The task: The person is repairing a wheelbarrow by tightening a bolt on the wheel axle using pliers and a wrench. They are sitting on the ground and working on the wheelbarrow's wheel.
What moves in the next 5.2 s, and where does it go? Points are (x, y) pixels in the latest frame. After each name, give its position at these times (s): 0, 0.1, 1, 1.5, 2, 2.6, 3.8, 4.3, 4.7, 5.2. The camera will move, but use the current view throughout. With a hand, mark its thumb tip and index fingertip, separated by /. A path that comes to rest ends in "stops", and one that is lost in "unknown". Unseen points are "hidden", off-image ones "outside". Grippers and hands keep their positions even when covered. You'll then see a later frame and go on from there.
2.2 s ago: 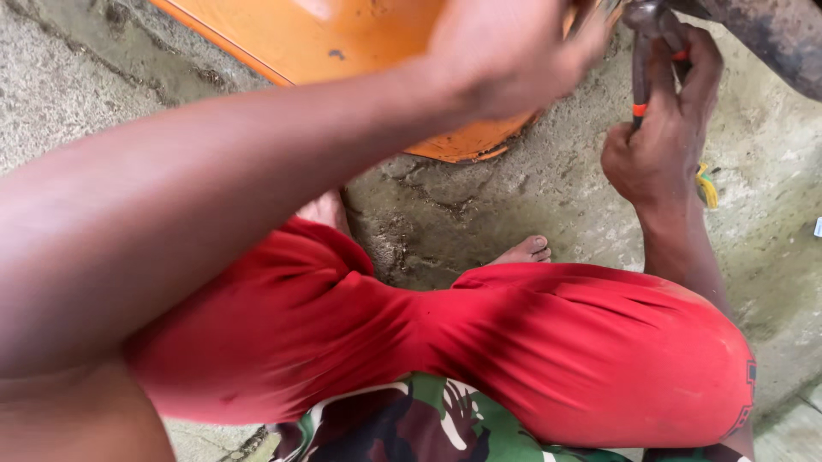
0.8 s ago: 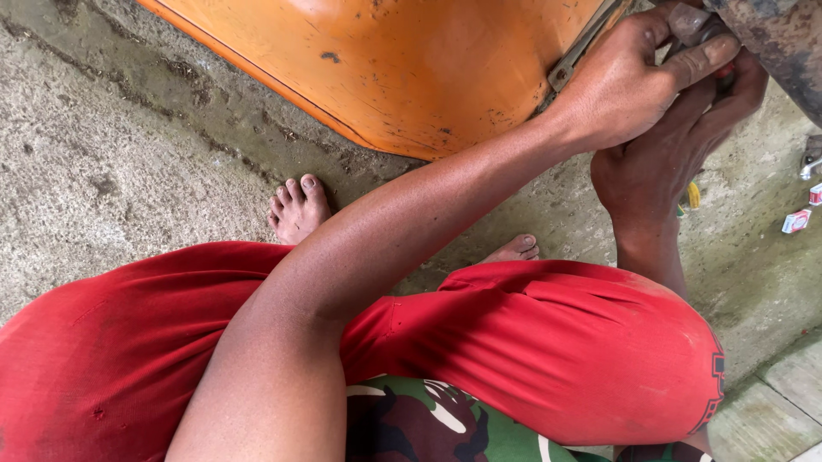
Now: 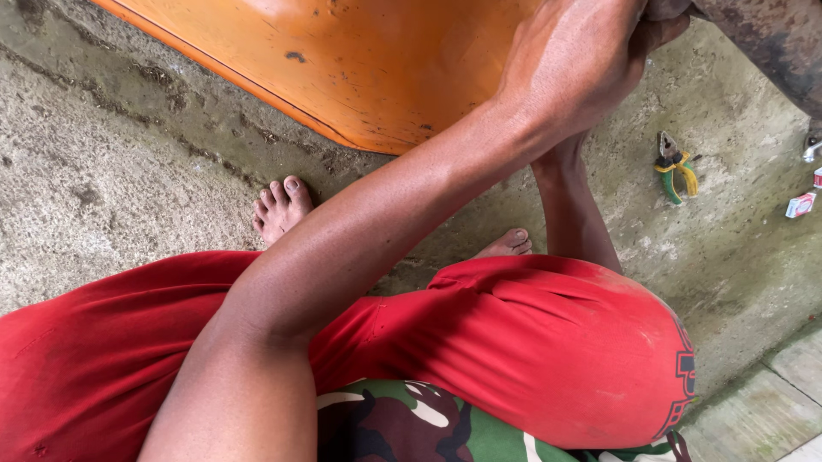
green and yellow pliers: (673, 167) (673, 167) (673, 167) (673, 167) (673, 167) (673, 167) hidden (660, 207) (580, 112) (573, 94)
black and orange pliers: hidden hidden (588, 32) (551, 46) (541, 61) (534, 70) (458, 90) (500, 78) (512, 77) (506, 86)
left hand: (642, 35)/(649, 17) (651, 31)/(652, 15) (569, 80)/(564, 23) (557, 111)/outside (521, 111)/(512, 63) (499, 139)/(521, 54) (458, 130)/(445, 103) (480, 117)/(468, 102) (492, 112)/(511, 70) (488, 105)/(515, 72)
right hand: (536, 64)/(620, 8) (536, 64)/(620, 9) (519, 61)/(595, 10) (506, 50)/(582, 6) (504, 74)/(587, 7) (493, 84)/(573, 28) (650, 134)/(674, 124) (631, 212)/(629, 206) (558, 212)/(555, 116) (553, 182)/(563, 99)

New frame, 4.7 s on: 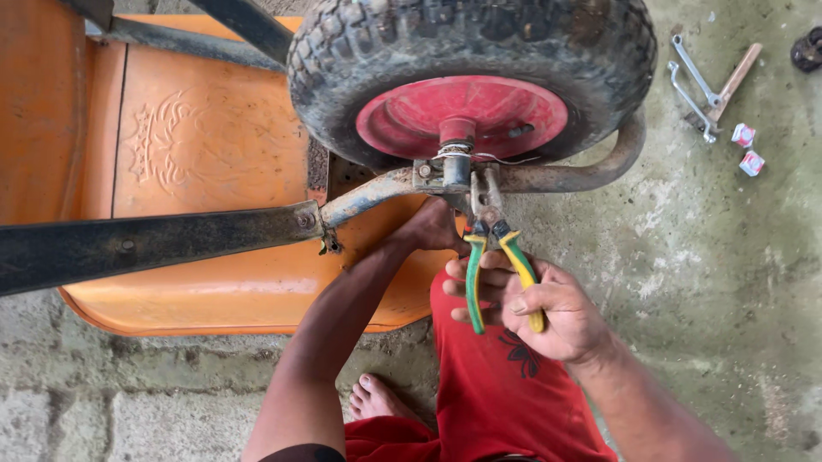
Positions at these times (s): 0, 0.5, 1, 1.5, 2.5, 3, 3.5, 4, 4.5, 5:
green and yellow pliers: (495, 244) (482, 241) (540, 219) (465, 252) (490, 240) (483, 242) (498, 243) (468, 244) (500, 246) (528, 226)
left hand: (469, 252)/(465, 222) (465, 248)/(469, 220) (473, 265)/(457, 229) (455, 255)/(446, 244) (467, 253)/(468, 228) (461, 246)/(459, 224) (463, 257)/(455, 237) (463, 262)/(451, 247) (465, 260)/(463, 230) (464, 261)/(468, 228)
right hand: (519, 302)/(480, 256) (500, 290)/(475, 249) (558, 240)/(496, 244) (475, 310)/(427, 260) (491, 290)/(454, 230) (499, 289)/(456, 239) (515, 261)/(467, 244) (479, 280)/(439, 249) (528, 262)/(479, 253) (535, 220)/(480, 236)

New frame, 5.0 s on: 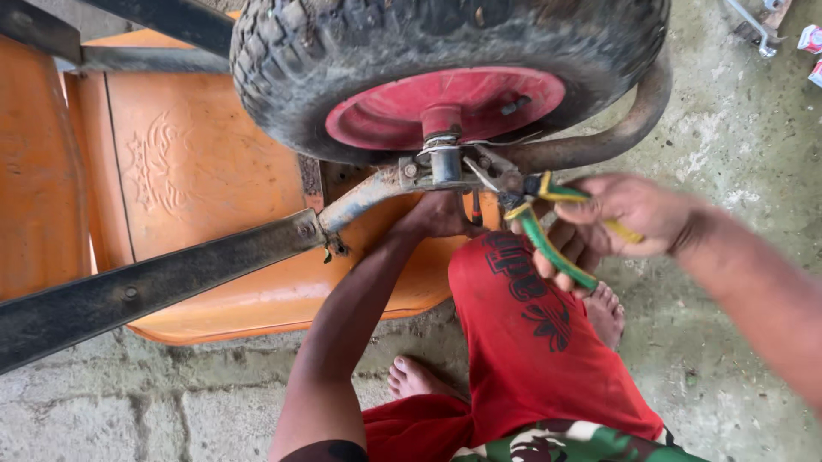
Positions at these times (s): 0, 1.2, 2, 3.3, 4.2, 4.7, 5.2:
green and yellow pliers: (539, 205) (527, 215) (503, 227) (478, 232) (534, 211) (537, 207) (479, 237)
left hand: (485, 234)/(487, 197) (483, 236)/(472, 215) (479, 235)/(471, 223) (486, 237)/(474, 220) (488, 234)/(471, 216) (485, 230)/(472, 226) (472, 216)/(462, 210)
right hand: (543, 205)/(486, 224) (538, 211)/(491, 240) (511, 233)/(465, 253) (492, 244)/(441, 244) (560, 217)/(503, 234) (559, 204)/(505, 223) (505, 270)/(444, 231)

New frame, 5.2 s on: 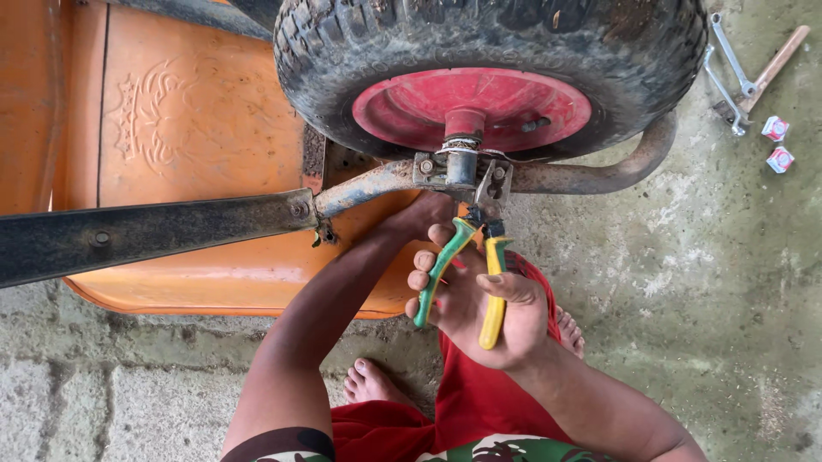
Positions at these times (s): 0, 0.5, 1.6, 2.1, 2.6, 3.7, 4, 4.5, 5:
green and yellow pliers: (475, 245) (473, 240) (488, 240) (483, 230) (472, 233) (494, 240) (490, 239) (459, 234) (492, 236)
left hand: (455, 231)/(446, 223) (462, 232)/(455, 214) (461, 235)/(461, 218) (458, 226)/(456, 215) (461, 238)/(458, 218) (474, 251)/(466, 226) (467, 249)/(459, 225) (460, 245)/(453, 223) (463, 241)/(444, 224)
right hand: (497, 281)/(441, 234) (484, 274)/(439, 217) (479, 277)/(450, 241) (486, 291)/(462, 242) (480, 287)/(460, 240) (521, 289)/(472, 249) (505, 262)/(461, 242) (465, 291)/(427, 249) (518, 283)/(465, 247)

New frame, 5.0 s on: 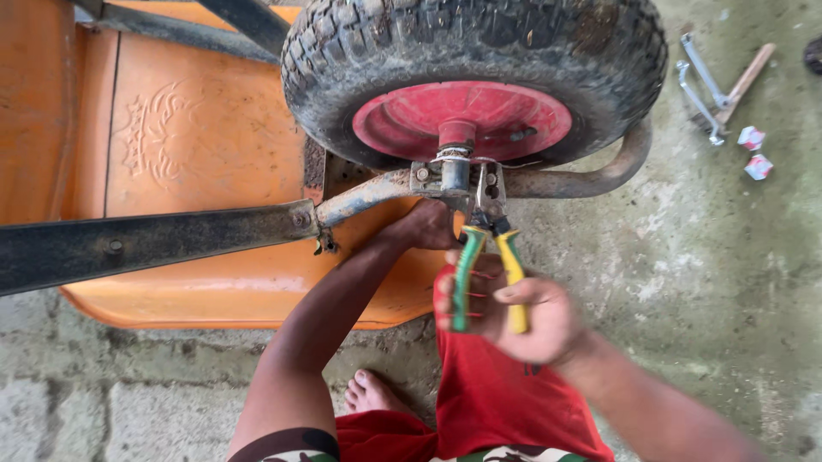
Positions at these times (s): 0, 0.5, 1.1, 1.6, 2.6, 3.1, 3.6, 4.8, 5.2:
green and yellow pliers: (487, 241) (540, 220) (544, 217) (471, 239) (527, 229) (538, 221) (481, 240) (476, 244) (544, 206)
right hand: (513, 285)/(461, 253) (570, 256)/(512, 241) (578, 218)/(527, 218) (484, 285)/(444, 253) (554, 264)/(500, 259) (563, 242)/(514, 254) (499, 282)/(450, 266) (496, 311)/(466, 256) (581, 228)/(539, 212)

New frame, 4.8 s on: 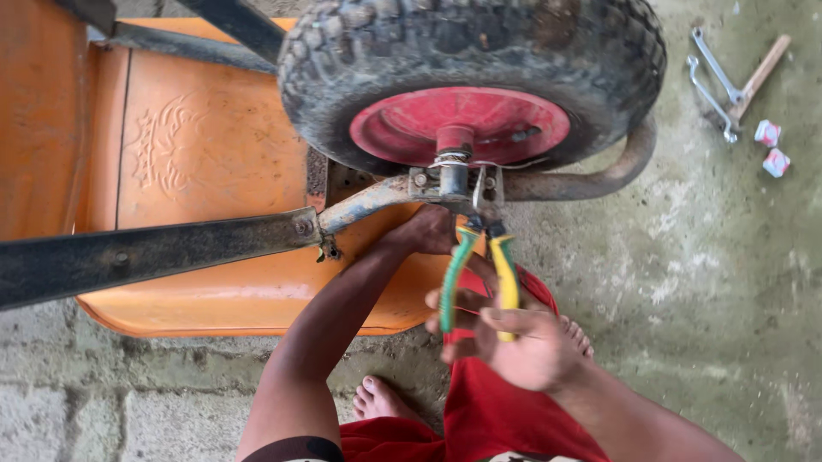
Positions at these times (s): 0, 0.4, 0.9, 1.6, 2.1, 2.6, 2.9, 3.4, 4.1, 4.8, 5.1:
green and yellow pliers: (480, 248) (546, 210) (603, 266) hidden hidden hidden hidden (555, 254) stops
black and orange pliers: hidden (470, 225) (474, 228) (482, 193) (484, 186) (485, 188) (485, 188) (483, 195) (473, 214) (529, 239) (463, 273)
left hand: (458, 256)/(446, 242) (470, 257)/(458, 250) (474, 262)/(450, 245) (487, 231)/(494, 161) (487, 233)/(487, 155) (485, 235)/(486, 157) (485, 235)/(484, 159) (484, 239)/(484, 163) (475, 242)/(475, 190) (495, 274)/(501, 274) (435, 309)/(457, 266)
right hand: (501, 315)/(470, 260) (586, 230)/(544, 214) (632, 286)/(606, 269) (509, 135)/(512, 120) (515, 135)/(537, 127) (541, 140)/(504, 135) (509, 142)/(519, 126) (502, 153)/(522, 144) (548, 184)/(530, 163) (620, 239)/(621, 227) (550, 230)/(554, 216)

